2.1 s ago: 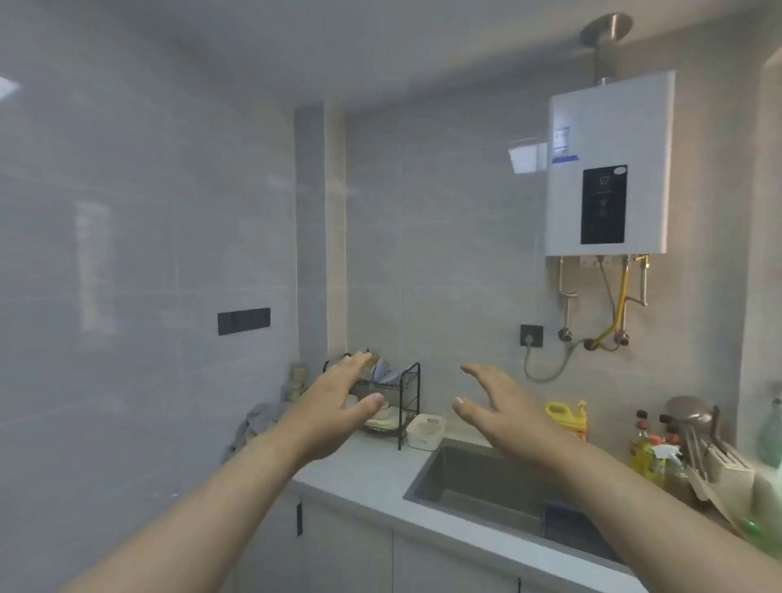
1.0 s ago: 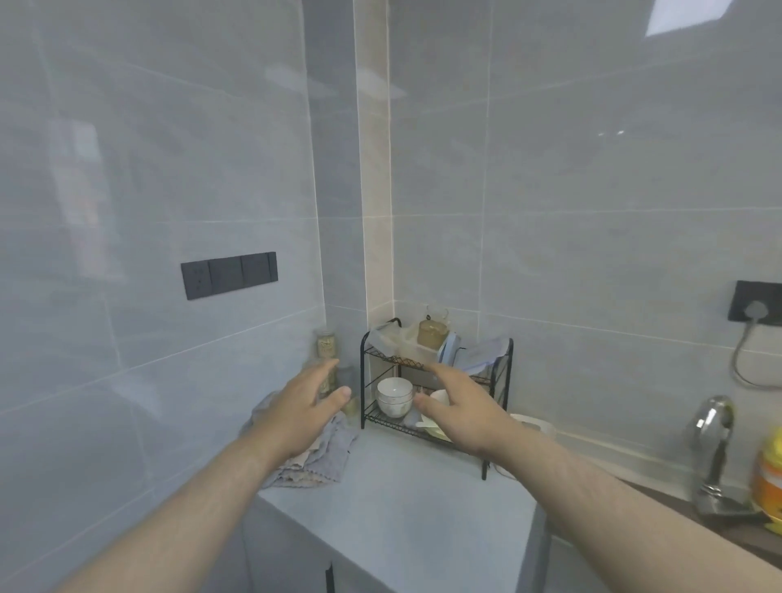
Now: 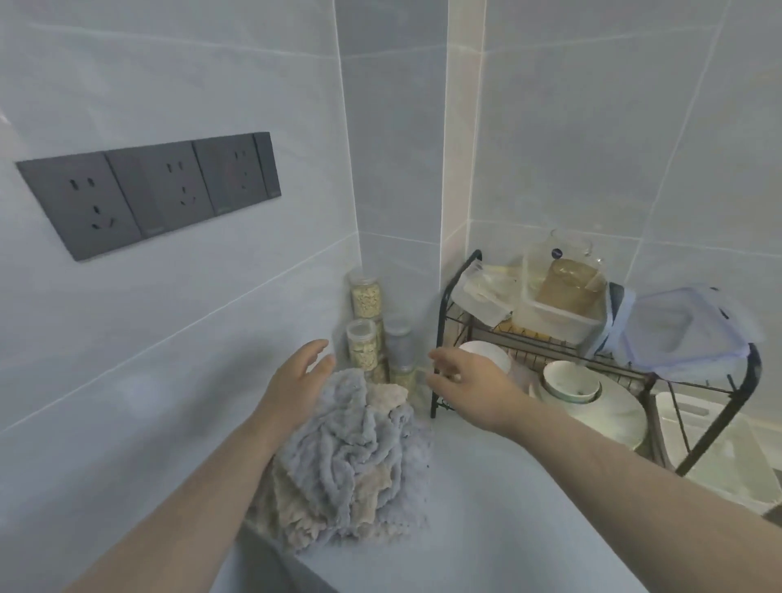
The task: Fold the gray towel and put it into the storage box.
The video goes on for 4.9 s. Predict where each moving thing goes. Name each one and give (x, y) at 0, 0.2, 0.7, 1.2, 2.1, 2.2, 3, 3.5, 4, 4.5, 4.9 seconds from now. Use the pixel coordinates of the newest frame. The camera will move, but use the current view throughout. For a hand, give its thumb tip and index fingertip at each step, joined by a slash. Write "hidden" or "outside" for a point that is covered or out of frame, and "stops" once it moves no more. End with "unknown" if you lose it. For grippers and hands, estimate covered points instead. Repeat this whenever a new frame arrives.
gray towel: (342, 446) (342, 446) (336, 449) (357, 455) (388, 478) (398, 484) outside (549, 532) outside (517, 581) (528, 543)
left hand: (332, 354)/(329, 339) (341, 384)/(342, 367) (348, 422)/(351, 416) (359, 404)/(346, 415) (350, 404)/(362, 397) (356, 417)/(373, 402) (442, 506)/(428, 511) (478, 422)/(480, 428) (458, 592)/(434, 574) (485, 582)/(492, 518) (483, 454)/(490, 440)
right hand: (424, 371)/(430, 350) (394, 374)/(399, 356) (359, 424)/(365, 426) (407, 407)/(395, 406) (452, 426)/(438, 424) (462, 433)/(449, 424) (630, 568)/(646, 565) (680, 518)/(673, 524) outside outside/(595, 587) (630, 530)/(633, 528)

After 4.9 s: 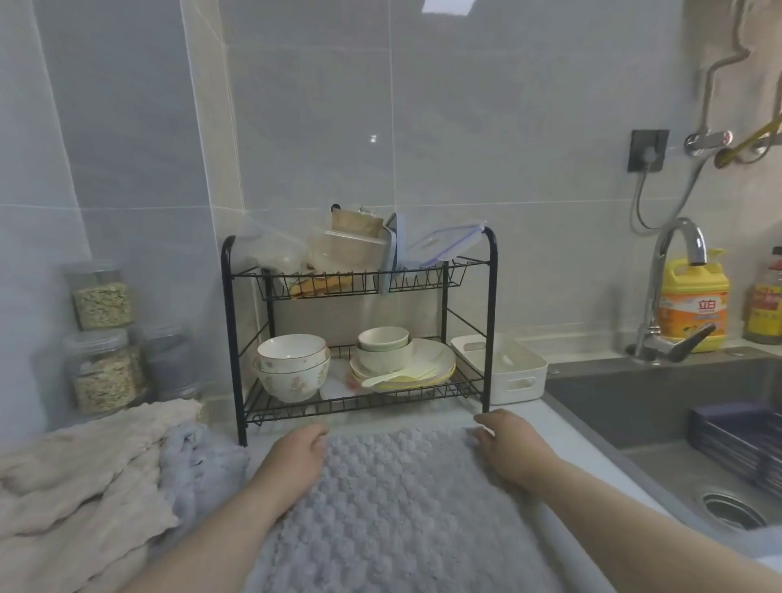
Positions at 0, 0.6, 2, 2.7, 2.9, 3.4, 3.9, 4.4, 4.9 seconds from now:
gray towel: (403, 520) (414, 529) (427, 588) (438, 567) (452, 564) (485, 548) (458, 547) (397, 559) (389, 566)
left hand: (320, 440)/(326, 427) (321, 447)/(324, 443) outside outside/(357, 515) (389, 562)/(385, 491) outside/(402, 492) (354, 544)/(356, 496) (328, 554)/(322, 492) (309, 543)/(337, 506)
right hand: (480, 428)/(481, 432) (493, 428)/(476, 415) outside (523, 545)/(537, 521) (529, 549)/(557, 561) (598, 521)/(593, 476) (536, 442)/(515, 410) (383, 500)/(378, 456) (387, 480)/(373, 454)

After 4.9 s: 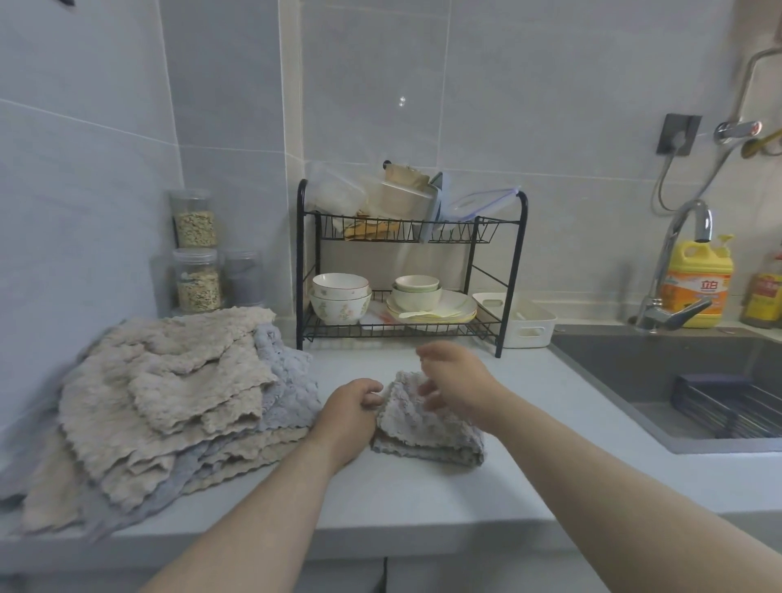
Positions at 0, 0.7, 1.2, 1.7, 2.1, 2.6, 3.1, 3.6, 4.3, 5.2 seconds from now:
gray towel: (425, 428) (431, 415) (439, 416) (451, 397) (451, 393) (451, 406) (451, 399) (450, 402) (451, 391) (447, 384)
left hand: (364, 412)/(386, 390) (413, 418)/(401, 392) (435, 387)/(430, 385) (422, 395)/(422, 382) (420, 395)/(424, 376) (408, 395)/(426, 387) (428, 424)/(415, 358) (430, 431)/(423, 386) (414, 410)/(417, 381) (418, 398)/(426, 380)
right hand: (431, 367)/(418, 352) (454, 415)/(474, 429) (465, 394)/(476, 386) (485, 398)/(476, 387) (483, 408)/(476, 383) (490, 412)/(473, 396) (489, 420)/(483, 372) (492, 422)/(481, 396) (486, 417)/(486, 389) (485, 400)/(477, 379)

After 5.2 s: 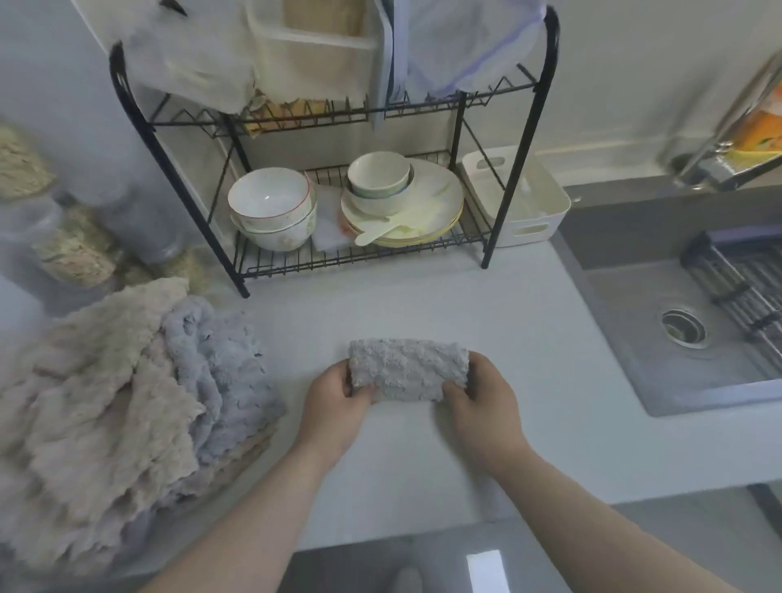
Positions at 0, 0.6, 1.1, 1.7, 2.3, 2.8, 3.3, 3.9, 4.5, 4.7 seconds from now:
gray towel: (408, 369) outside hidden hidden hidden outside outside outside outside outside
left hand: (375, 385)/(382, 372) (705, 157)/(711, 131) unknown
right hand: (451, 386)/(444, 360) outside unknown

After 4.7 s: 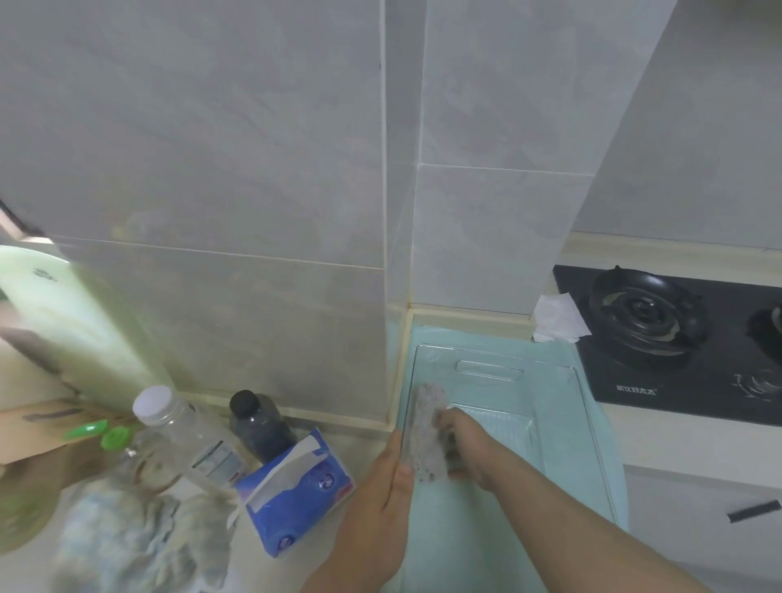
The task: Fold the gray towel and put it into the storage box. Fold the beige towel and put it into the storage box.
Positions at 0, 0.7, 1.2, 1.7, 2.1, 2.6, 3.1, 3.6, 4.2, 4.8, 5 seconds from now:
gray towel: (428, 433) (450, 431) (450, 431) hidden hidden hidden hidden hidden hidden hidden hidden
left hand: (407, 460)/(404, 426) (360, 415)/(374, 381) unknown
right hand: (437, 426)/(434, 433) (495, 365)/(482, 335) outside unknown

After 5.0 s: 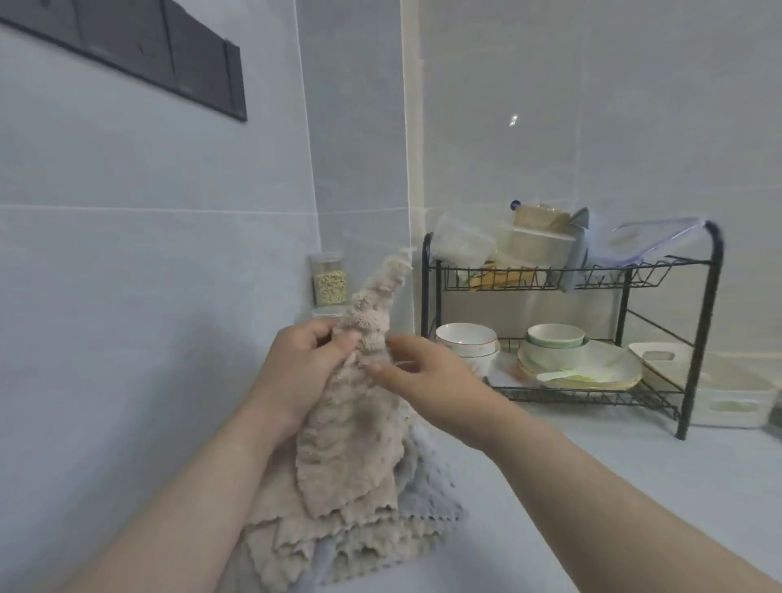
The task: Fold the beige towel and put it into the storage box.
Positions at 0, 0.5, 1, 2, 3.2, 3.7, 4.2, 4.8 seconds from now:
beige towel: (352, 410) (636, 490) (664, 450) (620, 552) (609, 555) (642, 549) outside outside
left hand: (365, 334)/(368, 345) (532, 321)/(548, 310) (591, 335)/(569, 344) (563, 525)/(531, 493) (511, 437)/(515, 426) (516, 442)/(530, 442) (507, 591)/(509, 586) (530, 572)/(527, 589)
right hand: (368, 364)/(366, 343) (560, 339)/(575, 352) outside (706, 576)/(676, 517) (707, 476)/(695, 477) outside/(773, 493) outside outside

